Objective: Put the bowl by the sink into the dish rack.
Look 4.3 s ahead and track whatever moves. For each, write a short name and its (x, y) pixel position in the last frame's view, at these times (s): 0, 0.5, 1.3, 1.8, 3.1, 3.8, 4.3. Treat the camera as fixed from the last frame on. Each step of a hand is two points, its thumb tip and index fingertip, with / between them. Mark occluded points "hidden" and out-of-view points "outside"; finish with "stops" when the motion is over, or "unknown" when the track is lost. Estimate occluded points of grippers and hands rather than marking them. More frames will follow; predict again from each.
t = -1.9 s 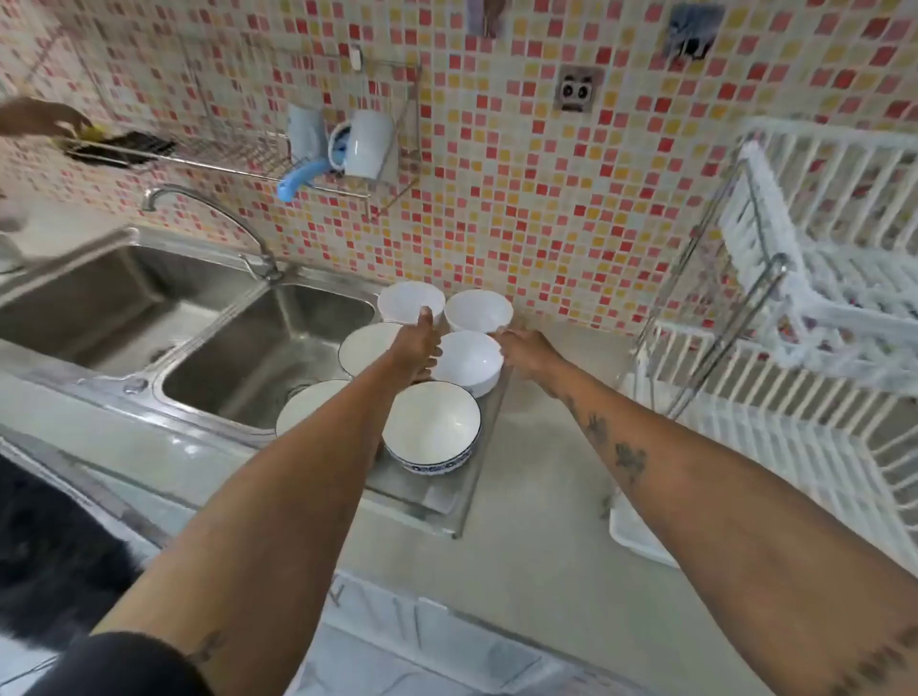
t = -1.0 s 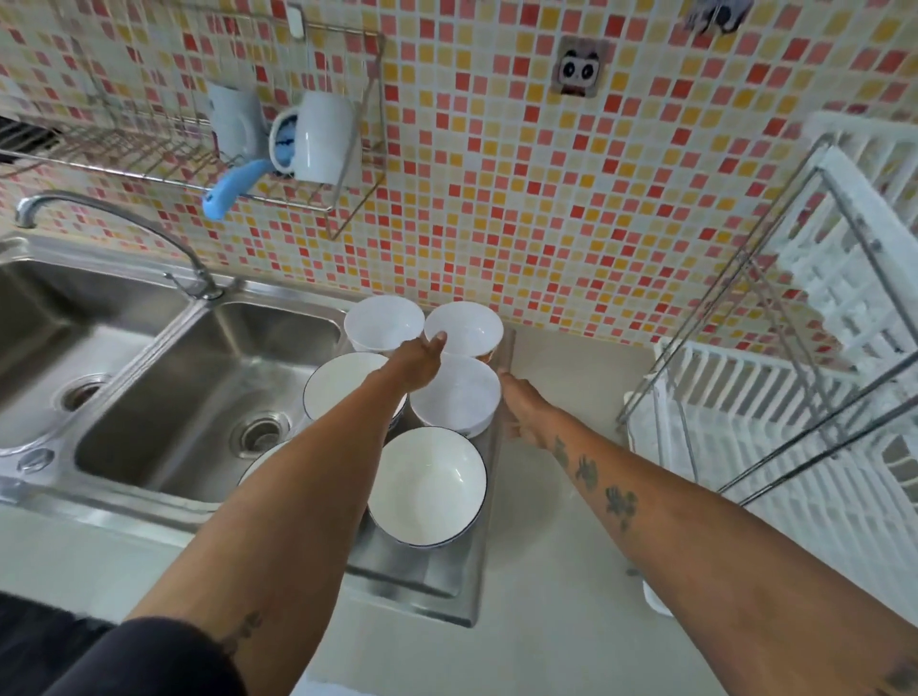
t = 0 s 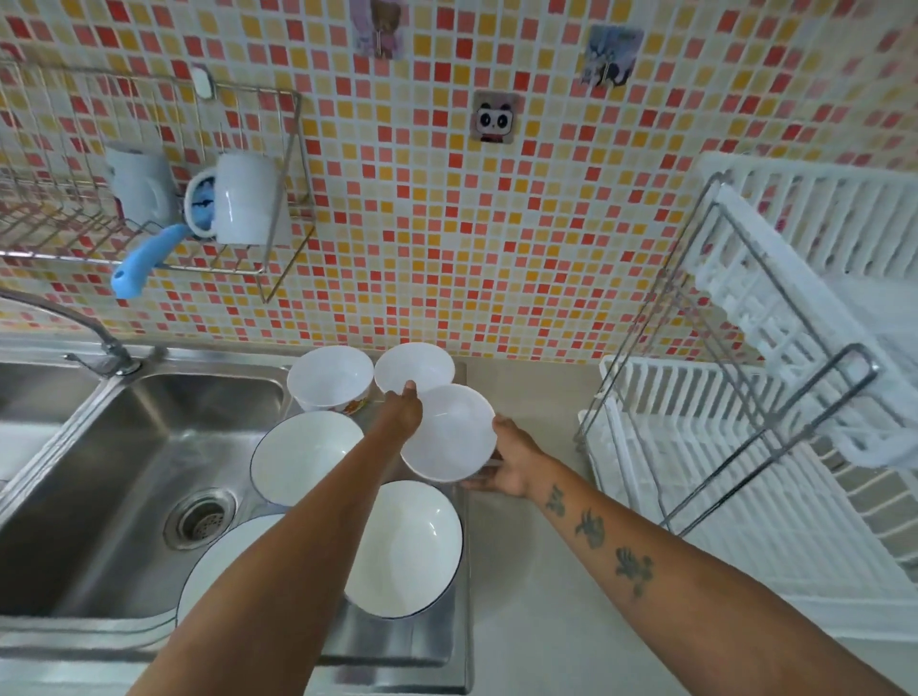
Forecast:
white bowl with cartoon print: (449, 432) (522, 311) outside outside outside stops
left hand: (413, 377)/(402, 387) (448, 209)/(486, 249) outside outside outside (422, 220)/(472, 250) (373, 348)/(406, 376)
right hand: (480, 413)/(473, 422) (626, 282)/(613, 239) outside outside outside (566, 134)/(541, 160) (463, 322)/(450, 342)

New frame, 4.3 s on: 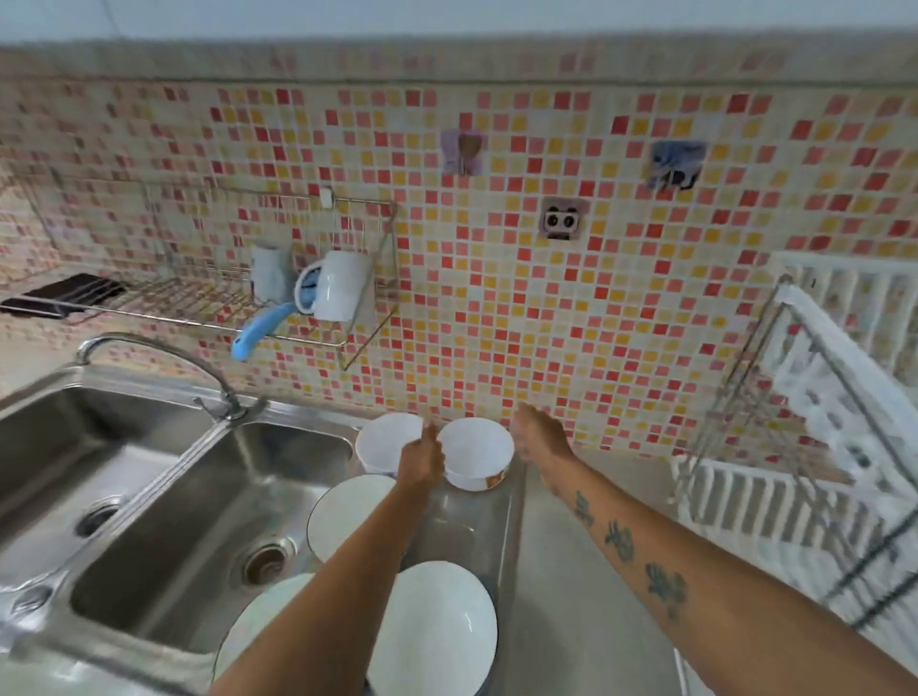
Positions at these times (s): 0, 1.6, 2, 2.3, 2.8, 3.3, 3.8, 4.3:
white bowl with cartoon print: (475, 453) (495, 442) (667, 435) hidden hidden outside outside outside
left hand: (429, 421)/(457, 452) (415, 415)/(423, 414) unknown

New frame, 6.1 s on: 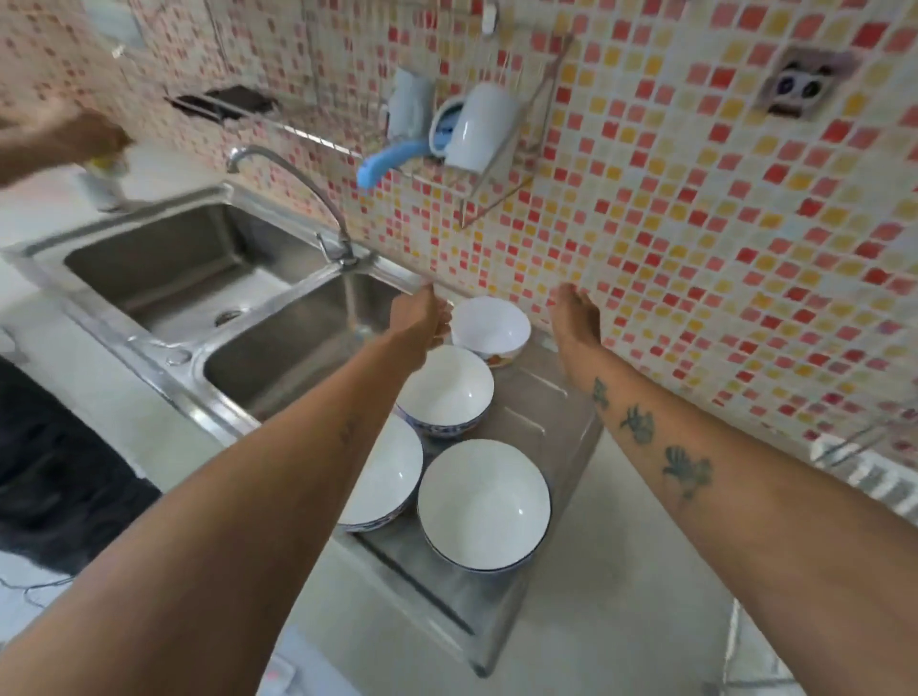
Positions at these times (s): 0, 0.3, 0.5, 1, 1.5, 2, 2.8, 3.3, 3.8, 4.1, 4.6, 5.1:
white bowl with cartoon print: (489, 330) (489, 330) (489, 330) (495, 334) (505, 332) (563, 324) (810, 283) hidden hidden hidden hidden hidden
left hand: (429, 285)/(449, 308) (440, 299)/(451, 323) (441, 292)/(442, 306) (454, 281)/(451, 302) (469, 282)/(465, 302) (519, 264)/(520, 293) (792, 114)/(708, 199) unknown
right hand: (560, 287)/(545, 291) (543, 309)/(534, 324) (541, 310)/(541, 325) (532, 304)/(521, 321) (530, 303)/(523, 318) (612, 285)/(592, 306) outside unknown

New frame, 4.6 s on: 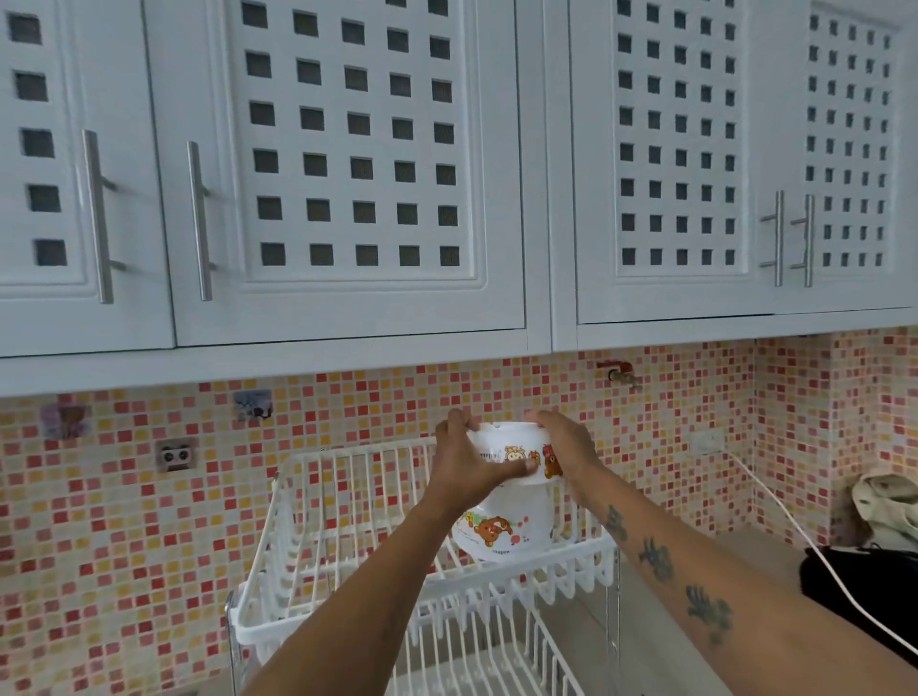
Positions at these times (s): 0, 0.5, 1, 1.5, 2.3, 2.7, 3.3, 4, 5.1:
white bowl with cartoon print: (512, 452) (505, 494) (497, 480) (505, 487) stops
bowl with blue geometric band: outside outside outside outside outside outside outside outside (364, 490)
left hand: (534, 465)/(480, 427) (533, 520)/(459, 455) (481, 510)/(442, 464) (91, 544)/(95, 540) outside outside outside outside (365, 468)/(342, 440)
right hand: (535, 417)/(523, 428) (521, 464)/(510, 447) (501, 449)/(502, 441) (178, 477)/(169, 459) outside outside outside outside (381, 445)/(372, 474)

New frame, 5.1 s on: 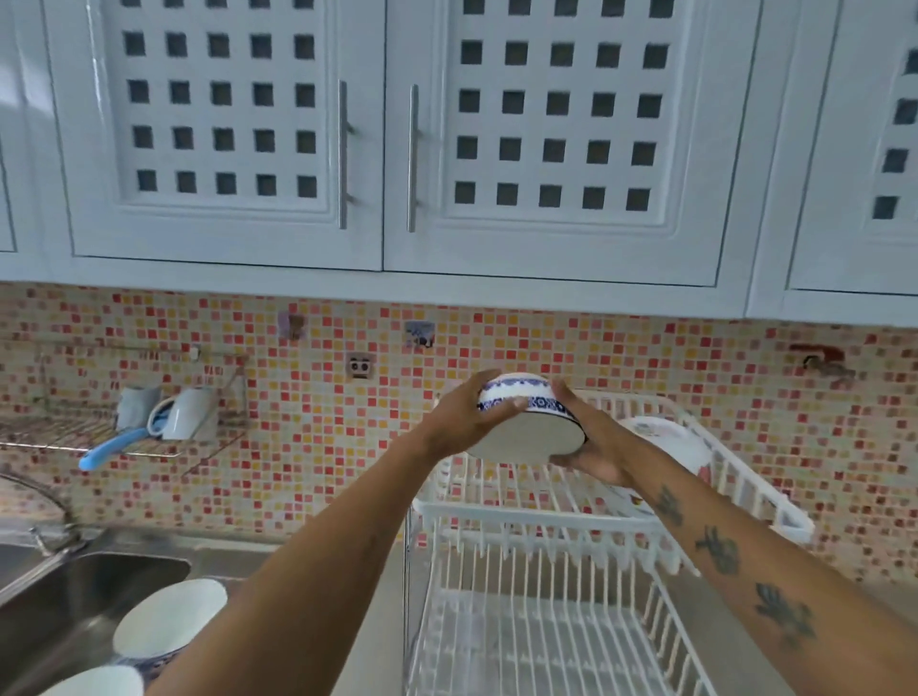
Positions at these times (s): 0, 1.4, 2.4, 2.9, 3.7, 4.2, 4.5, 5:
bowl with blue geometric band: (524, 418) (511, 476) (500, 481) stops
bowl with blue floral pattern: (96, 683) (96, 683) (96, 683) (96, 683) outside (125, 670) (203, 506) (449, 381)
left hand: (524, 400)/(502, 373) (517, 507)/(504, 418) (288, 402)/(308, 417) (21, 578)/(59, 603) (18, 681)/outside (79, 609)/(85, 638) (139, 439)/(178, 464) (384, 294)/(442, 367)
right hand: (544, 380)/(525, 408) (515, 506)/(512, 421) (338, 387)/(347, 405) (165, 592)/(161, 610) (118, 679)/outside (165, 605)/(168, 632) (251, 470)/(264, 463) (498, 327)/(481, 314)

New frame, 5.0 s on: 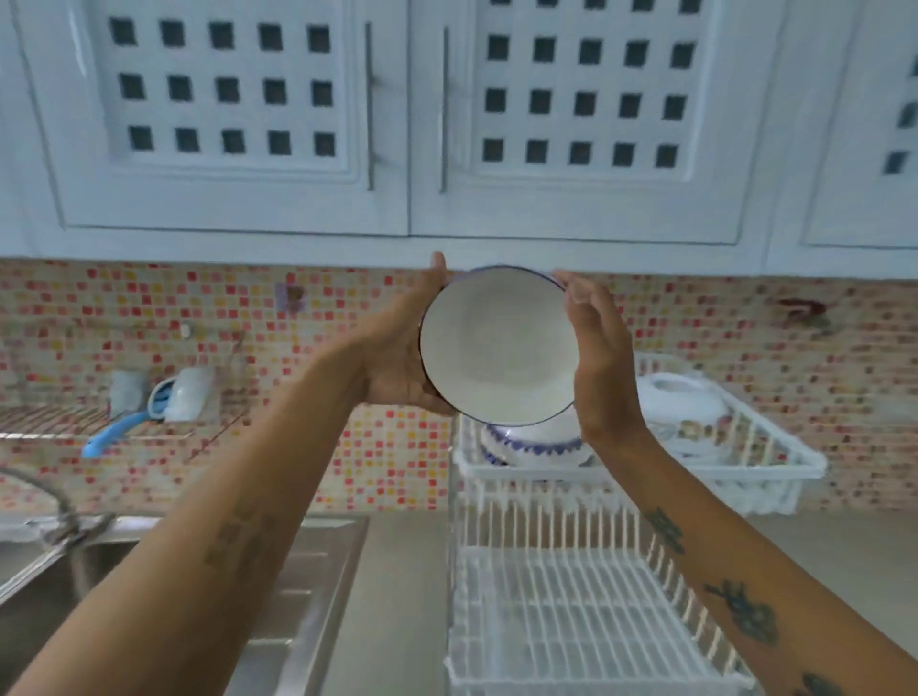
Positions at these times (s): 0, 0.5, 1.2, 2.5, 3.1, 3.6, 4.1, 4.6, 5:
bowl with blue floral pattern: (501, 346) (565, 322) (543, 388) (534, 431) (544, 415) (544, 415) hidden hidden hidden
small bowl with blue pattern: (200, 591) (200, 591) (200, 591) (200, 591) (200, 591) (200, 591) (200, 591) (207, 599) (225, 589)
left hand: (434, 260)/(489, 332) (564, 307)/(558, 322) (571, 421)/(512, 360) (559, 373)/(503, 374) (392, 346)/(416, 368) (188, 504)/(216, 510) (155, 551)/(159, 565) (150, 564)/(153, 597) (167, 561)/(174, 588)
right hand: (569, 289)/(544, 277) (630, 283)/(584, 299) (568, 348)/(555, 357) (554, 373)/(539, 375) (469, 327)/(452, 327) (265, 485)/(264, 502) (246, 548)/(248, 563) (242, 561)/(240, 583) (260, 539)/(256, 562)

